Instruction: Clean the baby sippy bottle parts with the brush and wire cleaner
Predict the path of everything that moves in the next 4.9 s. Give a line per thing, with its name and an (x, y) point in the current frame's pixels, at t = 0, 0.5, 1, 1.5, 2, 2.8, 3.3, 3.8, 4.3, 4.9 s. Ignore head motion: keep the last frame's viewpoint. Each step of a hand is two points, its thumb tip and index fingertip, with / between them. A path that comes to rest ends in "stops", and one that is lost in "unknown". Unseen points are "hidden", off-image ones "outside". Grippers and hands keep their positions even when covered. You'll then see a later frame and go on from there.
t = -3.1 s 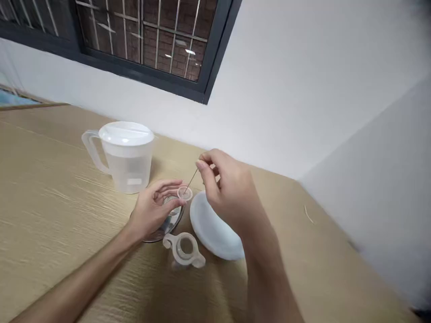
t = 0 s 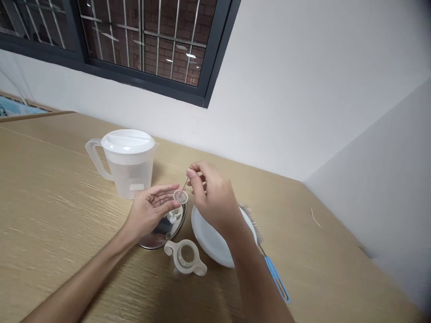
small clear silicone bottle spout: (181, 196) (176, 191) (176, 197) (179, 202) (176, 203) (177, 200) (176, 194) (179, 198) (178, 200) (175, 206)
thin wire cleaner: (185, 184) (185, 185) (185, 186) (197, 183) (210, 180) (195, 182) (192, 182) (190, 183) (192, 183) (190, 188)
left hand: (181, 203)/(177, 186) (177, 198)/(173, 182) (179, 203)/(176, 189) (181, 208)/(179, 194) (178, 211)/(177, 193) (179, 203)/(180, 190) (177, 200)/(177, 188) (179, 206)/(178, 191) (180, 205)/(179, 192) (179, 216)/(168, 206)
right hand: (193, 171)/(189, 178) (183, 180)/(181, 186) (195, 172)/(192, 177) (213, 165)/(212, 172) (256, 151)/(252, 159) (212, 165)/(211, 172) (182, 180)/(180, 187) (201, 169)/(196, 175) (207, 167)/(202, 174) (208, 166)/(204, 175)

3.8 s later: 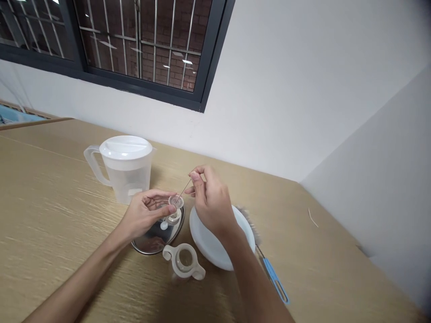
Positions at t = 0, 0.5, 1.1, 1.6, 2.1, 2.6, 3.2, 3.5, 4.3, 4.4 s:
small clear silicone bottle spout: (176, 202) (175, 204) (172, 210) (170, 207) (172, 208) (172, 203) stops
thin wire cleaner: (186, 187) (187, 187) (186, 192) (204, 184) (195, 188) (175, 190) (173, 192) (181, 189) (195, 185) (197, 185)
left hand: (176, 209)/(175, 195) (176, 209)/(176, 196) (176, 220)/(165, 210) (171, 221)/(162, 207) (174, 221)/(164, 207) (176, 212)/(167, 199) (172, 211)/(162, 203) (172, 214)/(160, 207) (172, 216)/(164, 203) (173, 216)/(163, 204)
right hand: (196, 173)/(192, 179) (202, 171)/(197, 178) (202, 171)/(198, 179) (249, 152)/(246, 158) (234, 160)/(229, 164) (184, 177)/(180, 185) (180, 182)/(176, 190) (197, 174)/(193, 181) (235, 160)/(230, 164) (235, 160)/(230, 164)

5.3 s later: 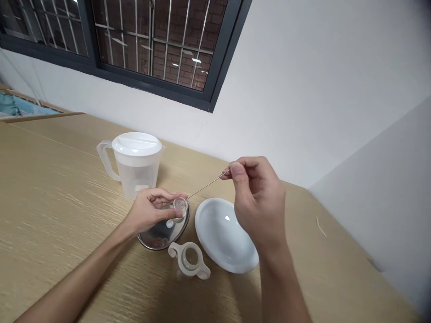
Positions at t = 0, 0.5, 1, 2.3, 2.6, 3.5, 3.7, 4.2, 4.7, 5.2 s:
small clear silicone bottle spout: (181, 205) (181, 204) (181, 202) (178, 202) (175, 199) (179, 202) (178, 199) (176, 196) (177, 201) (178, 206)
thin wire cleaner: (205, 187) (187, 191) (187, 192) (198, 187) (219, 182) (191, 190) (186, 189) (187, 189) (189, 189) (198, 190)
left hand: (182, 215)/(175, 201) (183, 212)/(177, 200) (184, 211)/(177, 197) (181, 212)/(172, 203) (177, 210)/(168, 200) (182, 212)/(175, 199) (182, 210)/(175, 197) (179, 205)/(172, 192) (179, 211)/(170, 202) (179, 216)/(171, 205)
right hand: (236, 166)/(232, 170) (198, 176)/(195, 182) (194, 180)/(191, 187) (217, 170)/(214, 176) (263, 157)/(259, 163) (208, 174)/(203, 181) (198, 176)/(194, 183) (182, 187)/(177, 192) (199, 177)/(196, 182) (221, 170)/(217, 176)

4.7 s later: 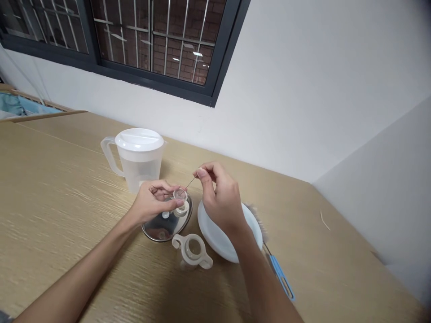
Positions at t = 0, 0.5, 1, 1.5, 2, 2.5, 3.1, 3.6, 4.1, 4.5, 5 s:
thin wire cleaner: (191, 182) (200, 182) (211, 178) (197, 182) (188, 182) (192, 183) (198, 183) (213, 179) (193, 183) stops
left hand: (182, 204)/(172, 196) (182, 209)/(174, 199) (183, 209)/(174, 197) (185, 208)/(176, 195) (185, 206)/(178, 193) (180, 200)/(172, 190) (183, 211)/(174, 201) (182, 210)/(175, 199) (186, 205)/(180, 193) (184, 203)/(179, 191) (180, 202)/(174, 187)
right hand: (201, 170)/(198, 176) (222, 163)/(218, 169) (251, 154)/(249, 159) (219, 164)/(214, 170) (195, 172)/(191, 179) (183, 183)/(178, 188) (218, 162)/(214, 169) (255, 152)/(250, 158) (208, 168)/(203, 174) (196, 173)/(191, 180) (186, 180)/(182, 186)

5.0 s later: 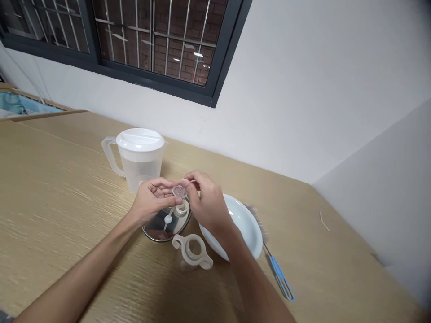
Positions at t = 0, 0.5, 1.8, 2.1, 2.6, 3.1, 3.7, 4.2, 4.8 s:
small clear silicone bottle spout: (180, 191) (180, 197) (183, 199) (184, 200) (179, 190) (180, 198) stops
thin wire cleaner: (191, 184) (195, 183) (213, 179) (206, 182) (198, 184) (191, 185) (208, 178) (204, 180) (189, 185)
left hand: (181, 202)/(174, 187) (183, 208)/(174, 197) (184, 212)/(178, 197) (187, 213)/(181, 197) (182, 201)/(174, 187) (183, 208)/(173, 199) (181, 208)/(173, 197) (182, 209)/(174, 197) (185, 208)/(177, 196)
right hand: (186, 180)/(183, 187) (210, 168)/(207, 175) (251, 155)/(249, 160) (236, 161)/(233, 165) (184, 182)/(179, 188) (205, 169)/(202, 175) (248, 155)/(244, 160) (237, 158)/(234, 162) (199, 172)/(195, 179)

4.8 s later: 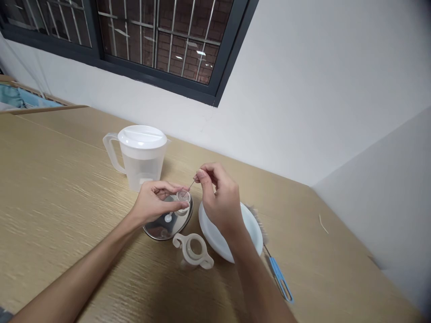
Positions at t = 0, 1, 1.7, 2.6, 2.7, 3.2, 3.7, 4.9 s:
thin wire cleaner: (192, 184) (203, 181) (210, 180) (189, 181) (187, 182) (196, 182) (229, 176) hidden
right hand: (203, 172)/(198, 178) (227, 163)/(223, 168) (247, 157)/(244, 162) (198, 173)/(193, 179) (194, 175)/(189, 181) (209, 170)/(205, 176) (277, 152)/(275, 157) (190, 180)/(186, 187)

